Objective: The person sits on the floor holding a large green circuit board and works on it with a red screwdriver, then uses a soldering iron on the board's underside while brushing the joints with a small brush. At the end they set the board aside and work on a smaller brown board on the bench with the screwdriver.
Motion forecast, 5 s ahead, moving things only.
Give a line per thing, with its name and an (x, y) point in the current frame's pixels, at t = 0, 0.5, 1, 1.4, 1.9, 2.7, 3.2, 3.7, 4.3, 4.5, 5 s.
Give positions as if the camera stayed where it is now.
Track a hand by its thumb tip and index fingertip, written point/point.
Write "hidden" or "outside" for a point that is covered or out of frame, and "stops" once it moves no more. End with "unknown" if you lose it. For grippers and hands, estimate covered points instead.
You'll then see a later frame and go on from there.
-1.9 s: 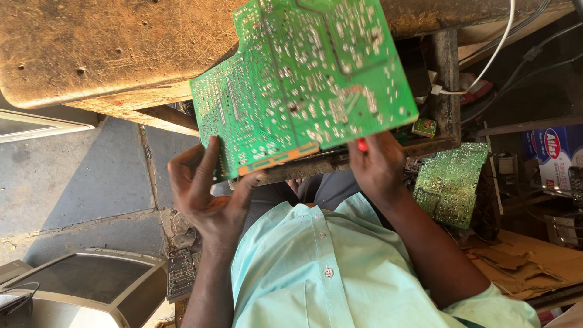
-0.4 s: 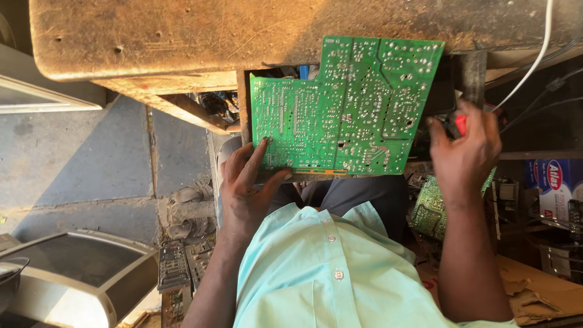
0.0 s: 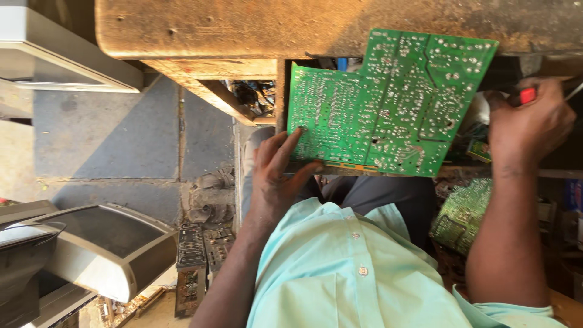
large green circuit board: (383, 109) (386, 111) (378, 106) stops
red screwdriver: (526, 96) (504, 173) (392, 183) (365, 167) (361, 166) (365, 167) (364, 166) (363, 165) (363, 164) (362, 165) (390, 166)
left hand: (319, 169)/(298, 130) (320, 169)/(298, 131) (315, 171)/(291, 136) stops
right hand: (490, 102)/(522, 95) (544, 171)/(513, 165) (367, 173)/(384, 167) (345, 156)/(362, 152) (342, 155)/(355, 153) (345, 153)/(358, 152) (345, 154)/(359, 152) (342, 153)/(355, 149) (343, 153)/(356, 149) (342, 152)/(356, 148) (365, 153)/(386, 146)

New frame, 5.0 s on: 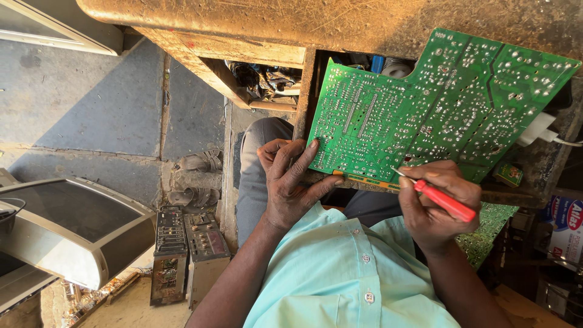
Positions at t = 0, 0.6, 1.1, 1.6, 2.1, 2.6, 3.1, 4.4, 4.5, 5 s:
red screwdriver: (435, 195) (415, 193) (409, 191) (410, 191) (407, 191) (406, 191) (403, 191) stops
right hand: (403, 173)/(436, 173) (389, 174)/(417, 175) (382, 172)/(407, 174) (383, 172)/(410, 173) (381, 172)/(406, 173) (379, 172)/(405, 174) (377, 171)/(402, 173) (379, 174)/(405, 176) (379, 173)/(404, 176) (376, 176)/(398, 177)

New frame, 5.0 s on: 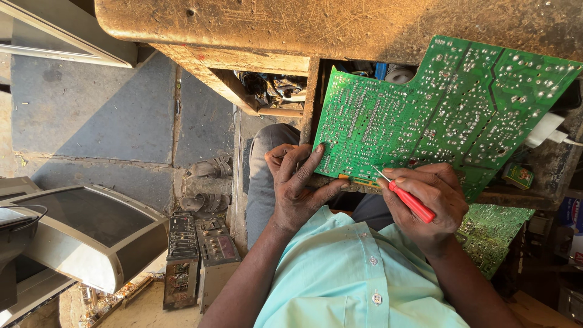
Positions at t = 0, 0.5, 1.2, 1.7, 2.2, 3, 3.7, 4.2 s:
red screwdriver: (404, 195) (400, 194) (404, 194) (404, 197) (405, 196) (396, 200) (393, 201) (416, 210)
right hand: (380, 179)/(402, 181) (377, 181)/(392, 180) (381, 176)/(394, 172) (381, 176)/(397, 178) (383, 179)/(397, 179) (378, 182)/(389, 181) (372, 183)/(383, 183) (392, 190)/(410, 193)

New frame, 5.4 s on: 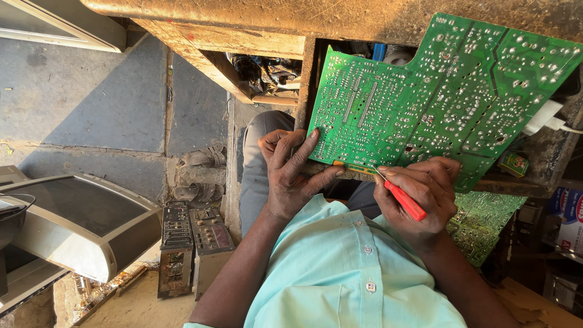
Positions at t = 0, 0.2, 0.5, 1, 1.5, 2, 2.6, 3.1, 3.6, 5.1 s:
red screwdriver: (399, 194) (395, 194) (399, 192) (397, 193) (426, 198) (417, 195) (424, 195) (424, 196) (425, 193) (431, 182)
right hand: (376, 172)/(391, 176) (373, 175)/(387, 176) (374, 172)/(390, 175) (375, 170)/(390, 175) (394, 173)/(414, 175) (392, 177)/(410, 180) (398, 175)/(418, 179) (398, 175)/(416, 179) (400, 171)/(421, 175) (405, 161)/(426, 161)

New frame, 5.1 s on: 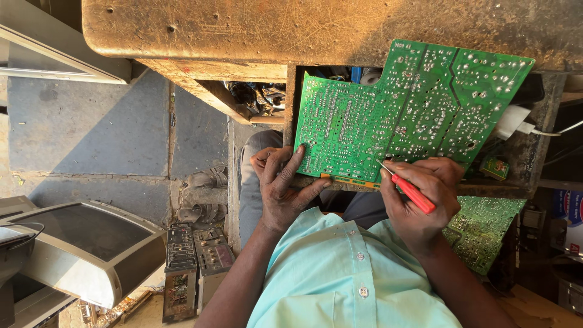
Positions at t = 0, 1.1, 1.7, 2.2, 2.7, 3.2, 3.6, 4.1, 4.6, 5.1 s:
red screwdriver: (406, 188) (442, 211) (451, 207) (443, 210) (437, 208) (436, 212) (436, 210) (473, 212) (502, 161) (469, 164)
right hand: (382, 170)/(398, 169) (422, 187)/(444, 192) (429, 182)/(453, 187) (423, 188)/(445, 191) (417, 187)/(440, 192) (413, 188)/(433, 192) (415, 188)/(435, 193) (450, 189)/(473, 190) (503, 171)/(515, 161) (538, 162)/(573, 152)

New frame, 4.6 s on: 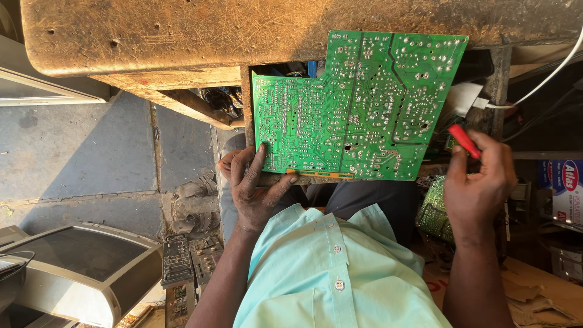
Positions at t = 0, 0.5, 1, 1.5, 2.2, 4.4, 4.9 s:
large green circuit board: (351, 112) (349, 116) (344, 119) (339, 117) (340, 118) (365, 130) (361, 128)
red screwdriver: (461, 138) (431, 145) stops
left hand: (298, 182)/(267, 149) (294, 179)/(267, 147) (296, 180)/(268, 147) (292, 179)/(266, 148) (295, 179)/(268, 148) (288, 131)/(274, 121) (281, 129)/(286, 123)
right hand: (460, 148)/(468, 137) (486, 135)/(514, 122) outside outside outside unknown

